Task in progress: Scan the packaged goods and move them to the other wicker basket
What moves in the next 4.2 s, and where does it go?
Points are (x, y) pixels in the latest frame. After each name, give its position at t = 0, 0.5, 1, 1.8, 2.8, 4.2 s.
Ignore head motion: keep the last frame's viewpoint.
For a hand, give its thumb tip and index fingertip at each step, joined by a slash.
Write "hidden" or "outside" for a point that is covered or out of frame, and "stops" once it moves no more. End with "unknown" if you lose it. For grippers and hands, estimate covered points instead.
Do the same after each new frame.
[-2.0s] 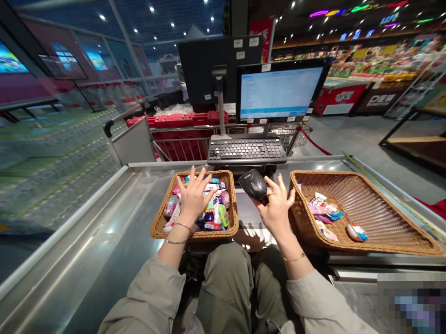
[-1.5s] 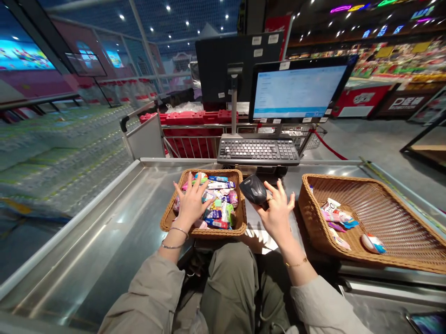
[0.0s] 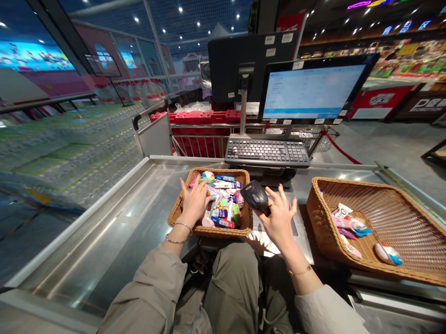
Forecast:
long multicolored striped pack: (213, 193) (215, 197) (219, 205) (222, 208) (233, 184) (241, 178)
left hand: (211, 193)/(209, 197) (206, 182)/(203, 186) (204, 197)/(208, 194) (209, 207)/(211, 201) (223, 187)/(224, 180) (229, 182)/(232, 173)
right hand: (260, 207)/(259, 201) (260, 207)/(259, 201) (260, 207)/(260, 201) (261, 207)/(262, 202) (269, 203)/(268, 197) (270, 205)/(267, 195)

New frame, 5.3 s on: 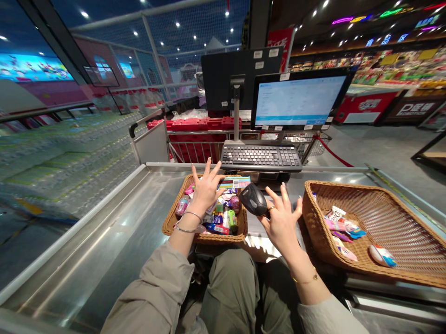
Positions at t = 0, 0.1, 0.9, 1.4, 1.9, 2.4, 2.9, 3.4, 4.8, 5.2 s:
black barcode scanner: (253, 199) (253, 199) (253, 200) (253, 199) (254, 200) (260, 199) (269, 197) (284, 195) (333, 198) (341, 201)
long multicolored striped pack: (235, 182) (235, 182) (235, 182) (235, 182) (235, 182) (239, 181) (247, 181) (258, 179) (298, 178) (308, 181)
right hand: (264, 210)/(260, 201) (264, 210)/(260, 201) (263, 210)/(260, 200) (264, 210)/(260, 201) (264, 211)/(261, 200) (268, 210)/(266, 198) (277, 211)/(277, 198) (292, 211)/(293, 197) (329, 210)/(337, 205) (337, 212)/(343, 209)

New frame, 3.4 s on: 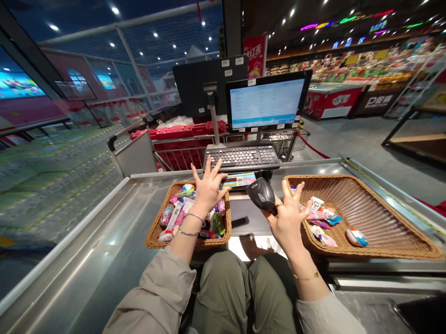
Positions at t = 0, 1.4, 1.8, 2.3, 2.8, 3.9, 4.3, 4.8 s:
black barcode scanner: (261, 193) (303, 191) (310, 193) (322, 193) (326, 195) (253, 193) (238, 197) (229, 205)
long multicolored striped pack: (239, 180) (275, 175) (285, 178) (297, 176) hidden (318, 235) stops
left hand: (228, 187)/(228, 177) (268, 182)/(266, 173) (279, 183)/(279, 173) (291, 180)/(293, 170) (294, 178)/(295, 157) (225, 195)/(218, 176) (211, 201)/(205, 184) (199, 215)/(197, 194)
right hand: (268, 207)/(268, 195) (300, 203)/(307, 197) (307, 204)/(313, 200) (317, 203)/(322, 203) (320, 205)/(325, 205) (259, 205)/(259, 199) (242, 208)/(244, 203) (234, 213)/(235, 208)

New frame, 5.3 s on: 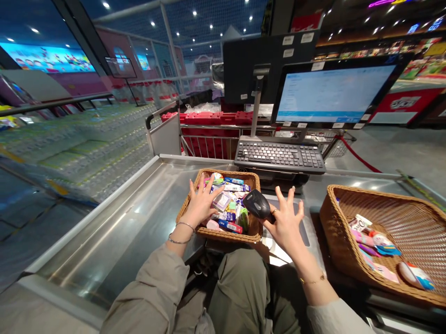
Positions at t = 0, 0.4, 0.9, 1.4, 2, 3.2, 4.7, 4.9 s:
flat purple box with white label: (222, 201) (221, 202) (224, 201) (230, 201) (230, 201) (236, 188) (238, 184) (238, 184)
left hand: (217, 212)/(224, 187) (217, 212)/(223, 185) (224, 212)/(228, 190) (228, 213)/(230, 188) (225, 212)/(227, 190) (232, 196)/(230, 177) stops

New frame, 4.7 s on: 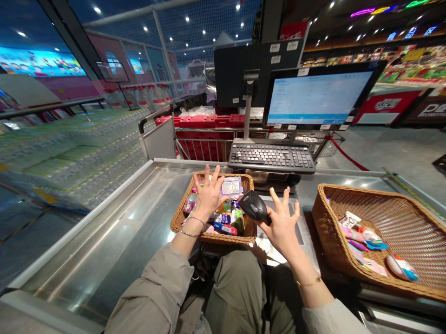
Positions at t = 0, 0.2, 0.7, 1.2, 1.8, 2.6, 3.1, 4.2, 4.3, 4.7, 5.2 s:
black barcode scanner: (253, 206) (253, 206) (253, 206) (253, 205) (254, 205) (259, 204) (263, 204) (270, 203) (269, 203) (265, 204) (263, 204)
flat purple box with white label: (231, 186) (232, 186) (232, 186) (232, 187) (232, 186) (237, 186) (240, 185) (247, 184) (246, 184) (244, 184) (242, 185)
left hand: (227, 197)/(224, 177) (227, 196)/(225, 177) (227, 195)/(225, 177) (228, 196)/(225, 178) (228, 195)/(226, 177) (231, 193)/(230, 176) (234, 192)/(233, 175) (241, 191)/(240, 174) (241, 191)/(239, 174) (238, 192)/(237, 175) (238, 192)/(236, 175)
right hand: (260, 216)/(259, 211) (260, 216)/(259, 211) (261, 216)/(259, 211) (261, 216)/(259, 210) (261, 216)/(259, 209) (264, 216)/(264, 204) (268, 216)/(268, 205) (276, 215)/(275, 206) (275, 215)/(275, 206) (271, 215)/(270, 207) (269, 215)/(269, 208)

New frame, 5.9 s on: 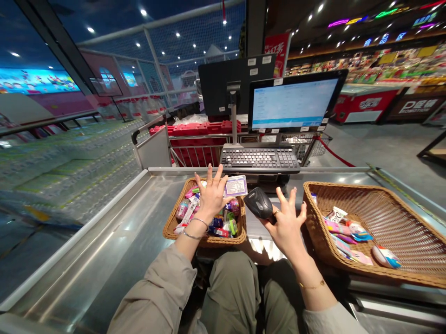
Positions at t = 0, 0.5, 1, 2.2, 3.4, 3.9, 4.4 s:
black barcode scanner: (259, 203) (267, 202) (275, 201) (314, 200) (370, 211) (342, 201) (285, 185)
flat purple box with white label: (236, 186) (243, 185) (252, 184) (284, 178) hidden hidden (357, 238)
left hand: (232, 194)/(229, 177) (239, 194)/(235, 176) (247, 195)/(243, 174) (274, 190)/(274, 167) (335, 191)/(359, 164) (300, 193)/(303, 165) (245, 197)/(242, 175)
right hand: (264, 213)/(264, 207) (272, 213)/(272, 208) (280, 213)/(280, 207) (318, 217)/(317, 208) (352, 218)/(362, 221) (328, 210)/(339, 210) (285, 196)/(288, 191)

